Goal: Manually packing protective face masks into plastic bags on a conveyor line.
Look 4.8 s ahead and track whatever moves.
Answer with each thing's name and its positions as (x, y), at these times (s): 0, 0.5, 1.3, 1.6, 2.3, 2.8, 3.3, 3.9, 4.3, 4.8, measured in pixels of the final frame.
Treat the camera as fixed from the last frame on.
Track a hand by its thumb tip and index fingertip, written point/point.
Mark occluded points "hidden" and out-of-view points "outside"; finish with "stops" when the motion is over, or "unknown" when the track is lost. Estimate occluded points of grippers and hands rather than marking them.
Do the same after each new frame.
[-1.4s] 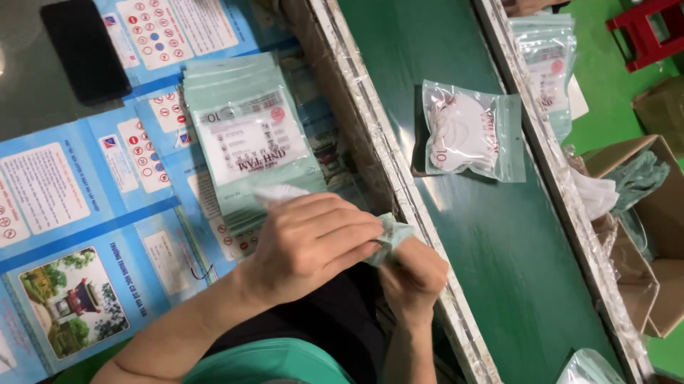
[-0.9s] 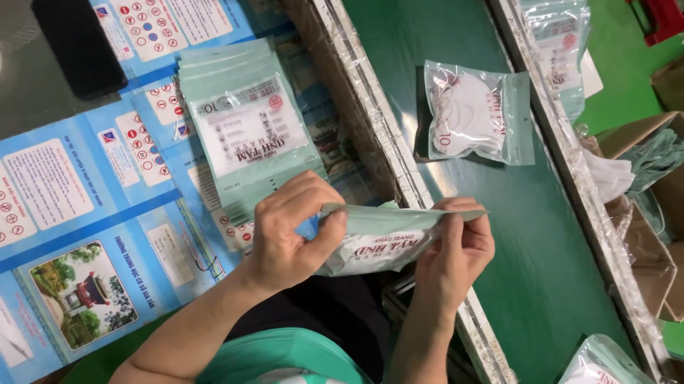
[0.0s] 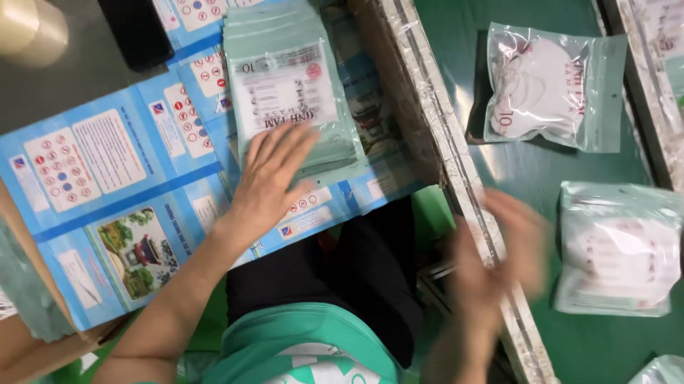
stack of white face masks: hidden hidden outside outside (596, 212) (647, 220) (609, 198) (589, 187) (620, 190) (349, 162)
green printed plastic zip bag: (286, 96) (286, 96) (286, 96) (286, 96) (286, 96) (286, 96) (286, 96) (286, 96) (286, 96) (315, 100)
left hand: (301, 176)/(313, 130) (251, 109)/(223, 88) (201, 115)/(185, 93) (210, 90)/(194, 67) (546, 250)/(600, 162) (554, 220)/(629, 140) (542, 224)/(587, 107) (515, 179)/(568, 114) (344, 151)/(345, 147) (326, 138)/(331, 137)
right hand: (475, 213)/(481, 193) (338, 87)/(346, 68) outside outside (547, 253)/(595, 220) (561, 234)/outside (550, 207)/outside (553, 192)/(629, 147) (622, 206)/(624, 198) (383, 156)/(389, 136)

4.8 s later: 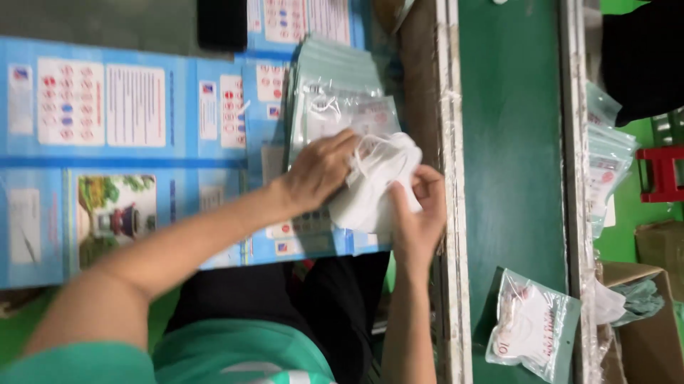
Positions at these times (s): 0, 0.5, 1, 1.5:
stack of white face masks: (376, 183) (384, 218) (398, 189) (402, 221)
green printed plastic zip bag: (347, 126) (390, 160) (419, 101) (398, 188)
left hand: (358, 158)/(362, 159) (387, 195)/(384, 194) (388, 172)/(390, 154) (368, 278)/(378, 257)
right hand: (399, 189)/(406, 176) (406, 190)/(421, 181) (411, 211)/(401, 189) (419, 228)/(446, 215)

